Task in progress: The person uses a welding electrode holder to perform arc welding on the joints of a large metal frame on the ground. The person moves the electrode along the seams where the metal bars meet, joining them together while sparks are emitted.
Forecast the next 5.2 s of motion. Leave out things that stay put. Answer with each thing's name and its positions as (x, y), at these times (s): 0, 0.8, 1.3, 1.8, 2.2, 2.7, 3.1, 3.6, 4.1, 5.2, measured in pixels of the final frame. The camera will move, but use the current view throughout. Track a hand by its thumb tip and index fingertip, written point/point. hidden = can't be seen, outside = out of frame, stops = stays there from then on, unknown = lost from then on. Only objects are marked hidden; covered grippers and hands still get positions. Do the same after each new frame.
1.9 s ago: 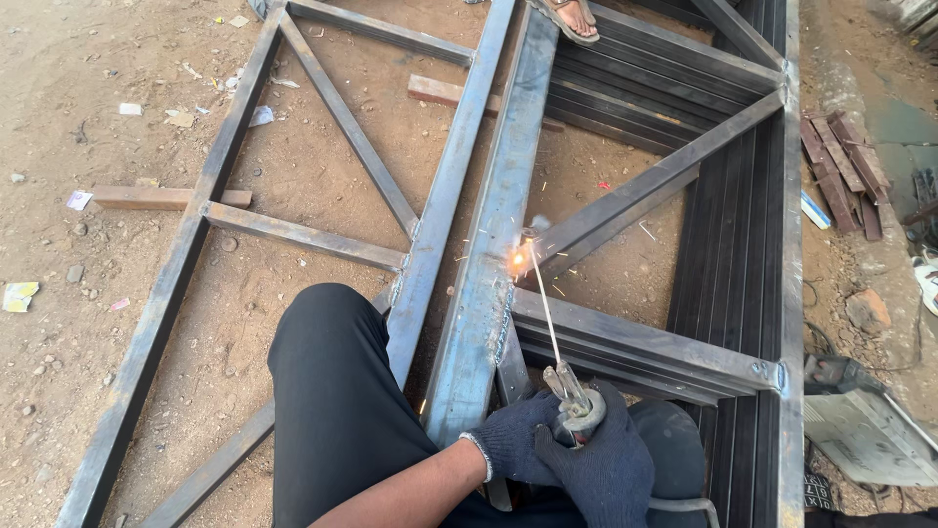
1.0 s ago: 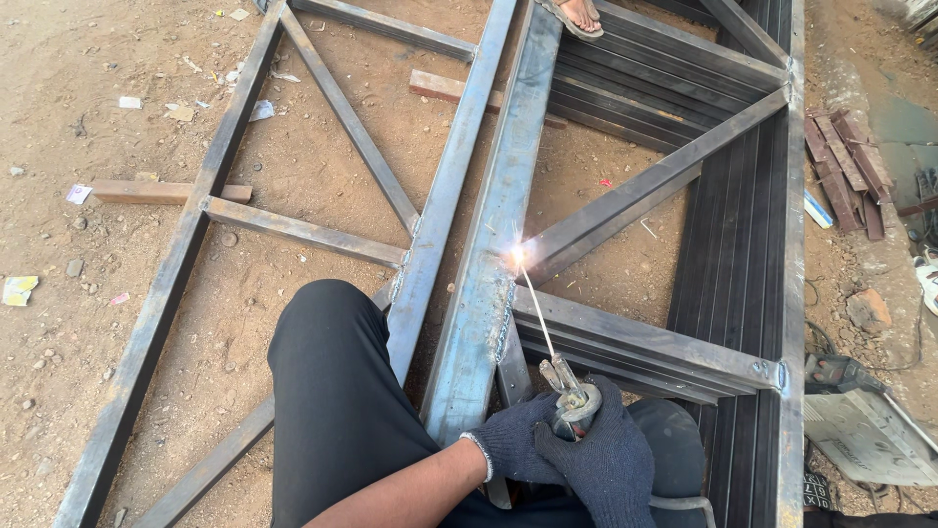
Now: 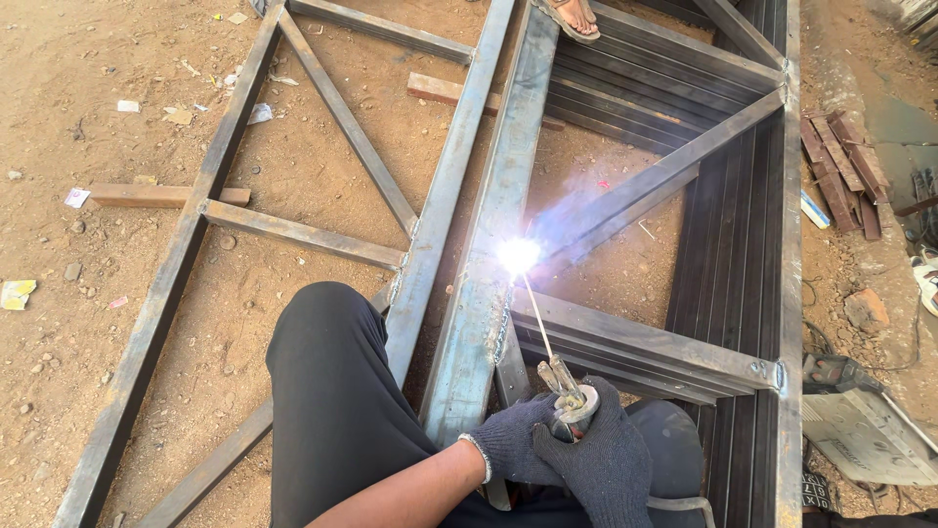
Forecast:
welding electrode holder with rod: (573, 402) (575, 403) (574, 400) (628, 381) (583, 367) (661, 355) (668, 353) (621, 393) (590, 394) (588, 389)
left hand: (568, 469)/(579, 431) (572, 464)/(580, 420) (570, 461)/(579, 434) (598, 457)/(595, 393) (564, 381)/(579, 370) (565, 397)/(574, 394) (573, 418)/(583, 415) (580, 380)/(597, 394) (586, 422)/(598, 408) (584, 415)/(601, 394)
right hand: (533, 430)/(588, 387) (531, 432)/(591, 389) (531, 432)/(591, 386) (613, 391)/(620, 380) (563, 411)/(623, 350) (652, 352)/(654, 356) (657, 345)/(661, 340) (577, 412)/(644, 363) (538, 422)/(609, 361) (544, 420)/(605, 363)

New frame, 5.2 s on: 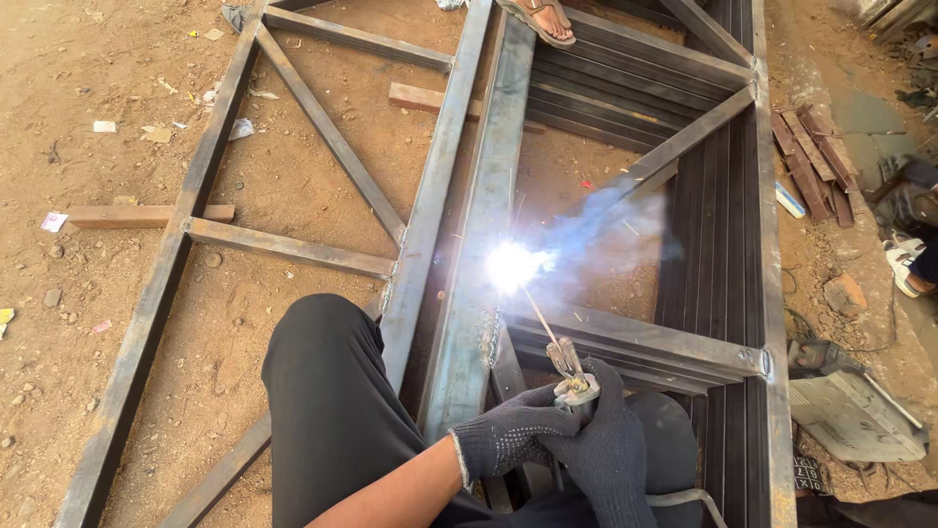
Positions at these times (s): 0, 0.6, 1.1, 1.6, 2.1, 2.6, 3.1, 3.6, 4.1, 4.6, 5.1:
welding electrode holder with rod: (576, 390) (573, 388) (571, 388) (640, 367) (559, 381) (576, 386) stops
left hand: (574, 416)/(590, 394) (570, 418)/(584, 396) (570, 414)/(582, 399) (563, 396)/(582, 384) (555, 393)/(572, 394) (566, 407)/(581, 395) stops
right hand: (535, 424)/(592, 364) (526, 421)/(588, 360) (528, 420)/(589, 359) (652, 359)/(631, 366) (538, 411)/(587, 344) (535, 418)/(596, 366) stops

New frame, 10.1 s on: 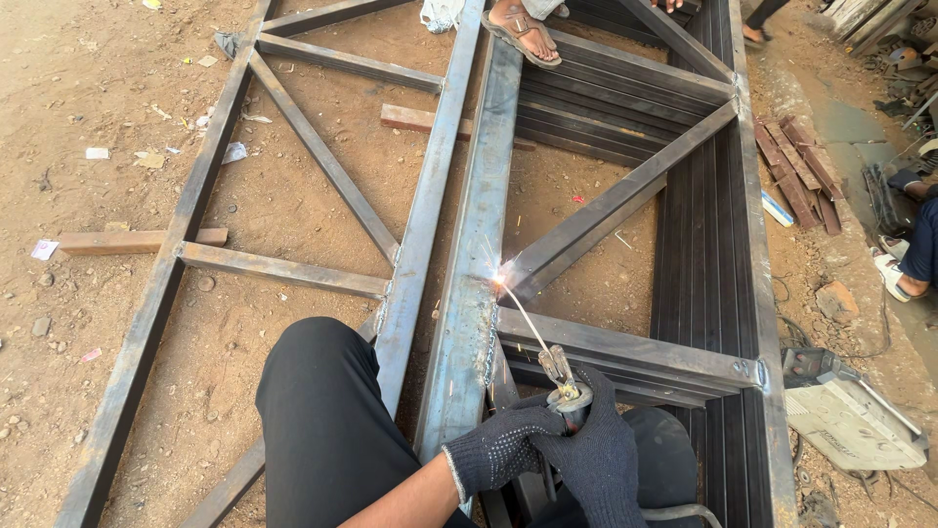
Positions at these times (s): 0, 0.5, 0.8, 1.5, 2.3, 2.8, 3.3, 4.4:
welding electrode holder with rod: (569, 397) (573, 398) (573, 398) (686, 381) (627, 404) (584, 387) (575, 390) (571, 386)
left hand: (560, 418)/(573, 416) (559, 420)/(575, 411) (562, 419)/(575, 413) (586, 384)/(608, 378) (570, 407)/(601, 402) (566, 414)/(583, 421) (566, 411)/(574, 404) (566, 411)/(578, 393)
right hand: (528, 429)/(586, 375) (529, 430)/(594, 370) (529, 423)/(590, 375) (551, 382)/(616, 334) (583, 392)/(667, 359) (533, 431)/(613, 351) (524, 428)/(599, 354) (524, 427)/(589, 347)

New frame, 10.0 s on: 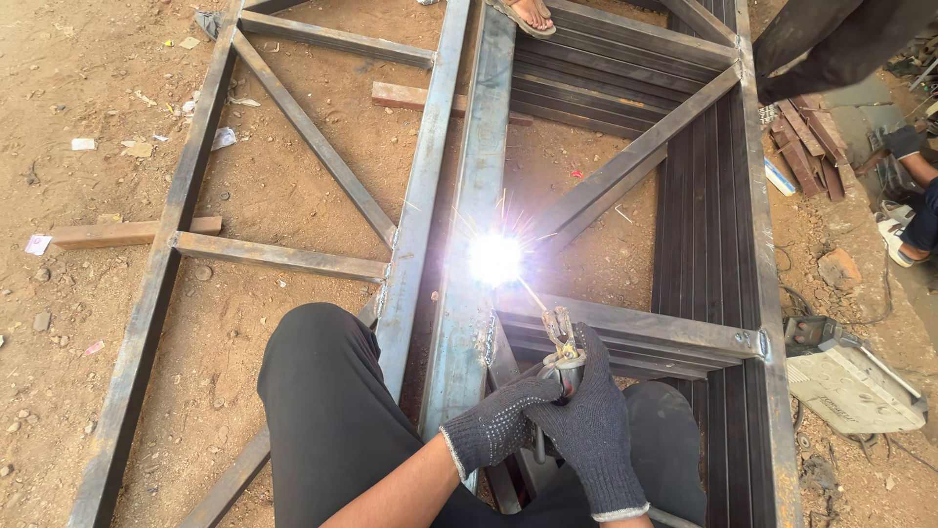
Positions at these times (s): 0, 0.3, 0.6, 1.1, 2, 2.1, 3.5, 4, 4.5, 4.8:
welding electrode holder with rod: (564, 361) (568, 360) (571, 366) (666, 376) (758, 431) (747, 418) (555, 362) stops
left hand: (558, 384)/(571, 372) (556, 389)/(572, 374) (559, 387)/(576, 370) (547, 365)/(559, 374) (524, 369)/(530, 377) (531, 367)/(536, 373) (550, 380)/(566, 371) (552, 379)/(566, 373) (547, 379)/(566, 369) (547, 378)/(564, 378)
right hand: (517, 403)/(585, 321) (521, 402)/(591, 324) (524, 401)/(594, 331) (638, 387)/(692, 364) (744, 421)/(771, 396) (735, 419)/(782, 384) (510, 401)/(575, 323) stops

